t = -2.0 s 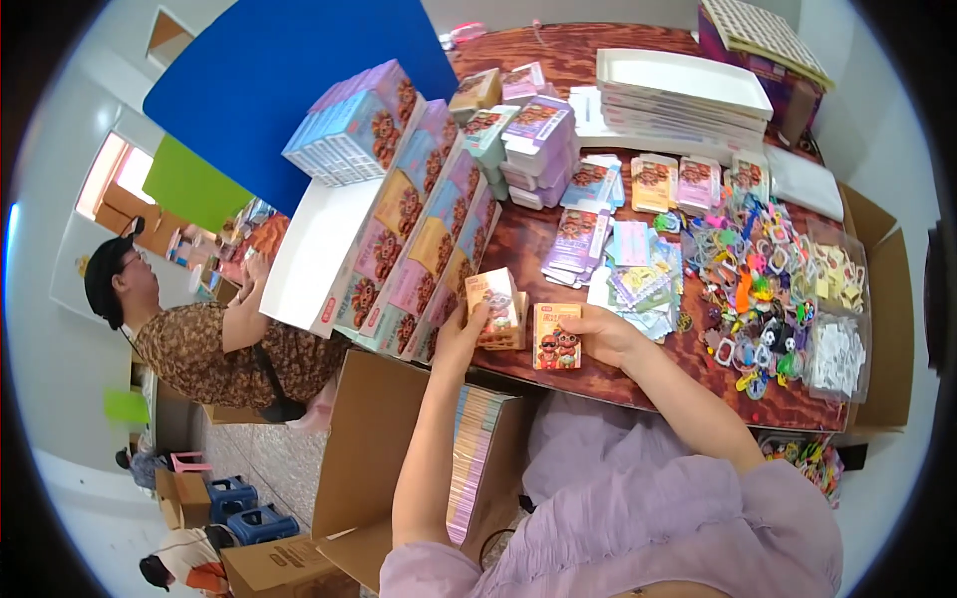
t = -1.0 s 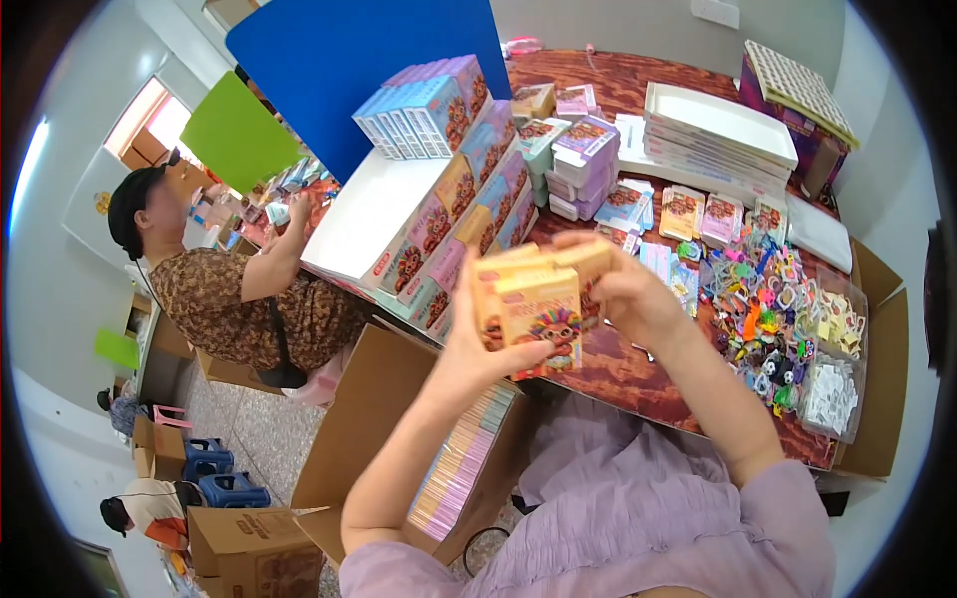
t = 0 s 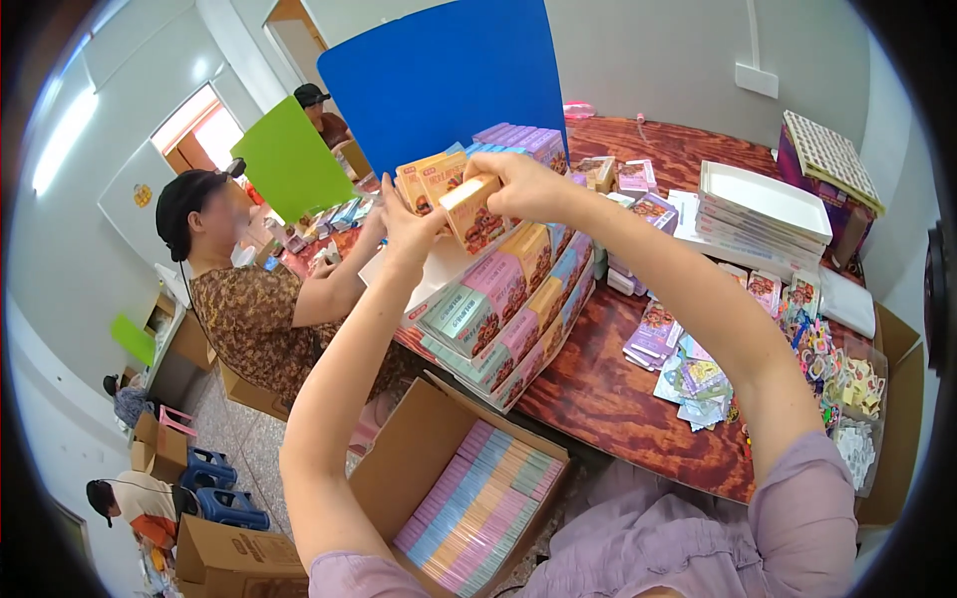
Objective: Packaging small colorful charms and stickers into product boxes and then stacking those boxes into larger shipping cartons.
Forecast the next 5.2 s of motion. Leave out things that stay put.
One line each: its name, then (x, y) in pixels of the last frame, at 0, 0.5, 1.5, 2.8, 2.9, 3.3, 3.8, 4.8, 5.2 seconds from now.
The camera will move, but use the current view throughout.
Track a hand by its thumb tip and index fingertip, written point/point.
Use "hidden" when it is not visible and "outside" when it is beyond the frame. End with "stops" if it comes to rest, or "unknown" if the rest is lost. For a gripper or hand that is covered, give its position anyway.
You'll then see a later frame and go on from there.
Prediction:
bunch of yellow product boxes: (431, 181) (439, 185) (466, 193) stops
single yellow product box: (476, 214) (473, 226) (506, 211) stops
left hand: (455, 203)/(387, 176) (461, 201)/(409, 186) (393, 249)/(387, 232) (383, 160)/(391, 174) (377, 180)/(383, 195) (401, 210)/(413, 211) (509, 172)/(498, 138) (679, 343)/(676, 323) (658, 342)/(631, 303)
right hand: (494, 204)/(470, 188) (492, 222)/(458, 190) (432, 261)/(424, 242) (441, 344)/(435, 320) (425, 318)/(414, 294) (415, 272)/(411, 264) (564, 463)/(556, 449) (792, 515)/(778, 513) unknown

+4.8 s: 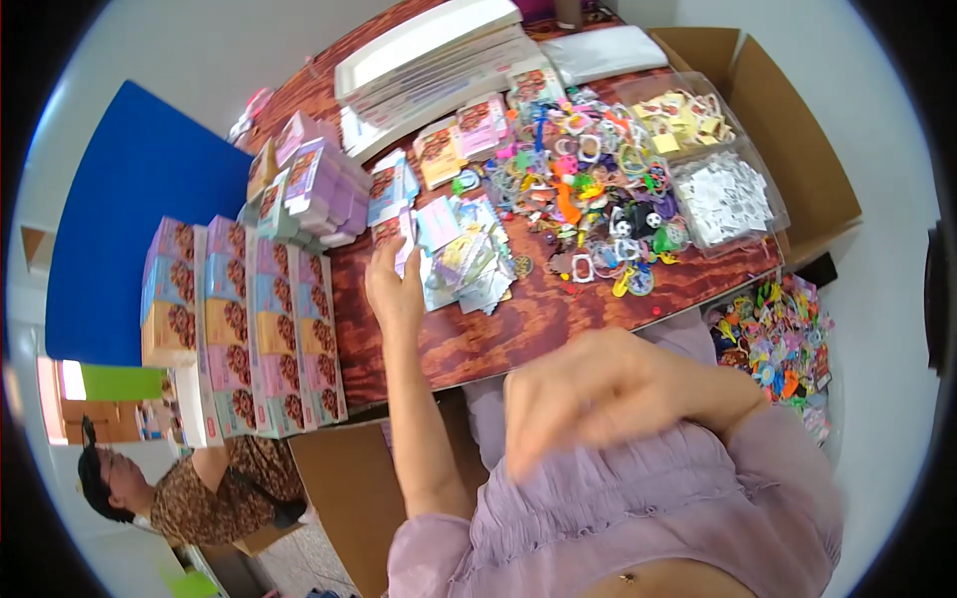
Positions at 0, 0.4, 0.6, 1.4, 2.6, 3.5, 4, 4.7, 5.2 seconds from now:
stack of flat pink cartons: (481, 124) (481, 124) (481, 124) (481, 124) (492, 104) (465, 115) (454, 145) (429, 346) (427, 350)
round orange charm: hidden hidden hidden hidden hidden (479, 126) (496, 155) (527, 221) (527, 221)
pink product box: hidden hidden hidden hidden hidden hidden hidden (424, 339) (525, 361)
left hand: (415, 248)/(400, 233) (427, 242)/(376, 233) (424, 245)/(376, 233) (516, 118)/(466, 107) (505, 118)/(466, 112) (474, 109)/(445, 103) (455, 135)/(442, 119) (452, 343)/(396, 314) (523, 366)/(511, 320)
right hand: (567, 455)/(523, 471) outside outside (592, 314)/(579, 302) (593, 350)/(583, 331) (559, 245)/(553, 230) (505, 161)/(512, 163) (561, 255)/(556, 228) (530, 331)/(527, 318)

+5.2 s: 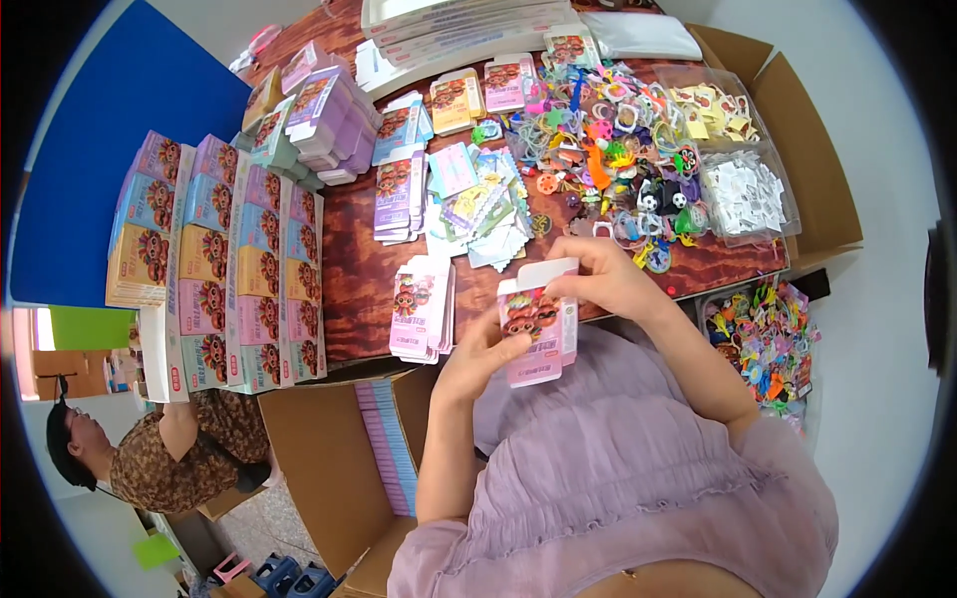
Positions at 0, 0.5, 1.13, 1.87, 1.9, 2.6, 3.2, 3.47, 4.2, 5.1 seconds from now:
pink product box: (535, 326) (538, 306) (564, 294) (577, 319) (577, 319) (512, 281) (500, 297) (498, 298) (522, 304) (508, 297)
pink and blue card: (452, 169) (452, 169) (452, 169) (452, 169) (452, 169) (452, 169) (453, 166) (511, 227) hidden hidden
white ring-shaped charm: (603, 230) (603, 230) (603, 230) (603, 230) (603, 230) (603, 230) (603, 230) (603, 230) (603, 230) (622, 246)
left hand: (535, 330)/(520, 281) (562, 322)/(558, 304) (539, 299)/(518, 264) (558, 320)/(531, 267) (558, 321)/(531, 266) (529, 305)/(476, 244) (522, 319)/(479, 282) (520, 313)/(475, 279) (527, 328)/(504, 278) (528, 322)/(489, 276)
right hand: (545, 293)/(541, 279) (559, 299)/(552, 282) (579, 262)/(574, 233) (569, 271)/(575, 273) (570, 270)/(574, 273) (542, 252)/(536, 249) (460, 153)/(455, 137) (520, 196)/(528, 204) (537, 302)/(542, 301) (631, 226)/(633, 224)

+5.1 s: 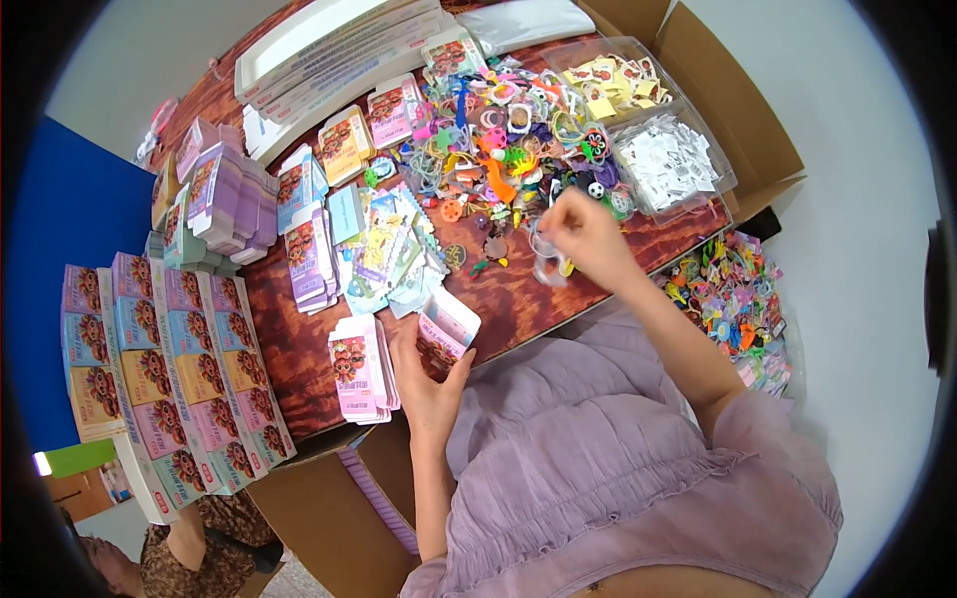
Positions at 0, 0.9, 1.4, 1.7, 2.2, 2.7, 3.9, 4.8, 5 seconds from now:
pink product box: (443, 335) (475, 345) (452, 341) (466, 326) (470, 292) (449, 304) (469, 314) (466, 311) (474, 303)
yellow tag with loop: hidden hidden hidden (605, 127) (569, 110) (497, 191) (477, 287) (473, 273) (488, 280)
left hand: (470, 355)/(418, 319) (494, 376)/(449, 332) (475, 370)/(426, 324) (486, 359)/(441, 305) (489, 327)/(441, 283) (476, 332)/(433, 290) (489, 332)/(445, 292) (488, 327)/(438, 293) (495, 326)/(444, 292)
right hand: (551, 230)/(553, 228) (621, 305)/(607, 288) (635, 196)/(636, 183) (604, 145)/(606, 140) (574, 115)/(576, 117) (513, 170)/(506, 174) (483, 294)/(479, 278) (482, 301)/(472, 275) (505, 267)/(499, 255)

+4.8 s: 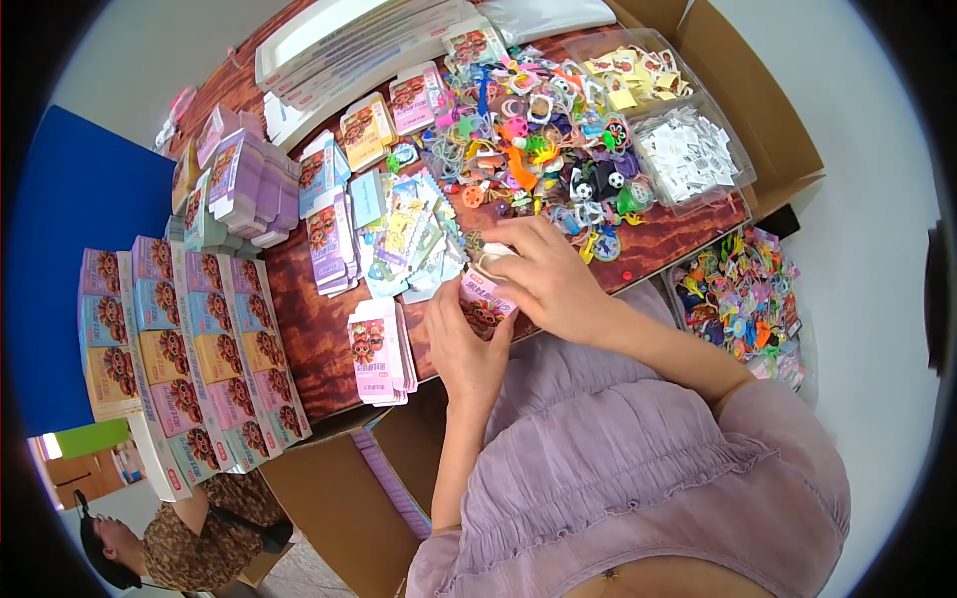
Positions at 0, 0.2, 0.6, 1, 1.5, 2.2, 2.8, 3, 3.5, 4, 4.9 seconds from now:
pink product box: (484, 299) (493, 291) (488, 294) (486, 294) (481, 292) (518, 269) (517, 269) (517, 273) (522, 269) (515, 271) (472, 284)
small white cartoon sticker: hidden hidden hidden hidden hidden (680, 151) (686, 144) (664, 150) (657, 149) (683, 141) (485, 278)
left hand: (506, 315)/(457, 280) (512, 314)/(462, 279) (512, 316)/(463, 281) (512, 317)/(460, 283) (501, 311)/(455, 279) (523, 306)/(486, 259) (526, 308)/(487, 259) (524, 311)/(487, 262) (530, 307)/(494, 257) (522, 309)/(485, 259) (508, 303)/(448, 275)
right hand: (500, 289)/(491, 263) (523, 256)/(518, 244) (507, 266)/(501, 246) (506, 296)/(499, 277) (500, 314)/(493, 290) (676, 150)/(685, 151) (686, 142)/(687, 139) (667, 150)/(669, 139) (656, 154)/(661, 145) (684, 135)/(684, 134) (508, 289)/(502, 267)

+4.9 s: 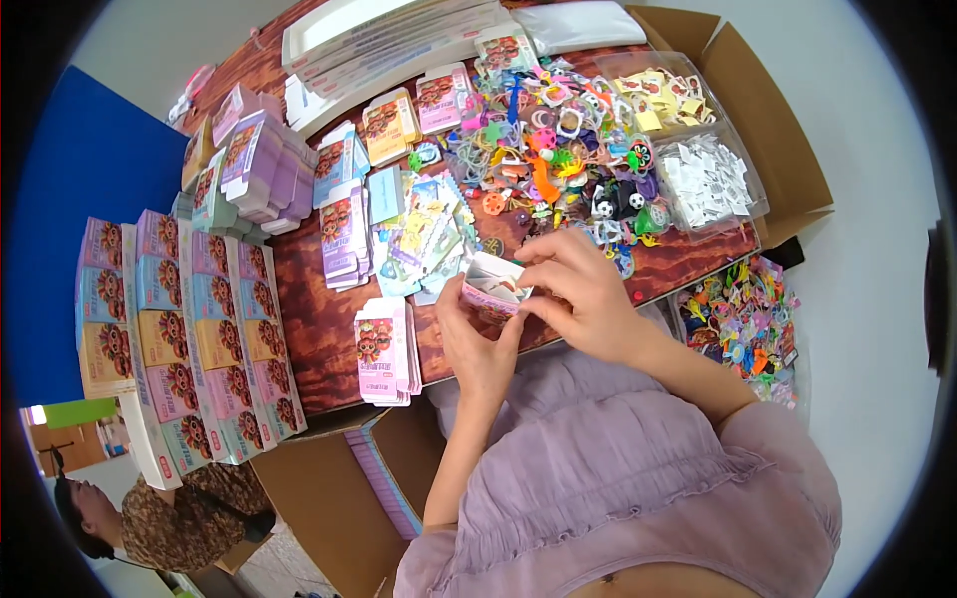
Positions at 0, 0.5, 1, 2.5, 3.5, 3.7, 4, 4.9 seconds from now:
pink product box: (492, 292) (531, 299) (533, 316) (330, 353) stops
pink product box: (377, 351) (377, 351) (377, 351) (375, 362) (487, 349) (501, 331) (518, 308) (532, 346)
left hand: (520, 312)/(464, 280) (523, 323)/(482, 275) (524, 324)/(488, 281) (313, 358)/(283, 339) (500, 373)/(509, 316) (507, 350)/(523, 312) (499, 330)/(480, 297) (518, 347)/(487, 294)
right hand: (526, 300)/(523, 278) (553, 274)/(543, 255) (547, 295)/(542, 283) (389, 359)/(371, 328) (506, 330)/(493, 312) (521, 305)/(501, 295) (531, 280)/(521, 274) (533, 307)/(533, 302)

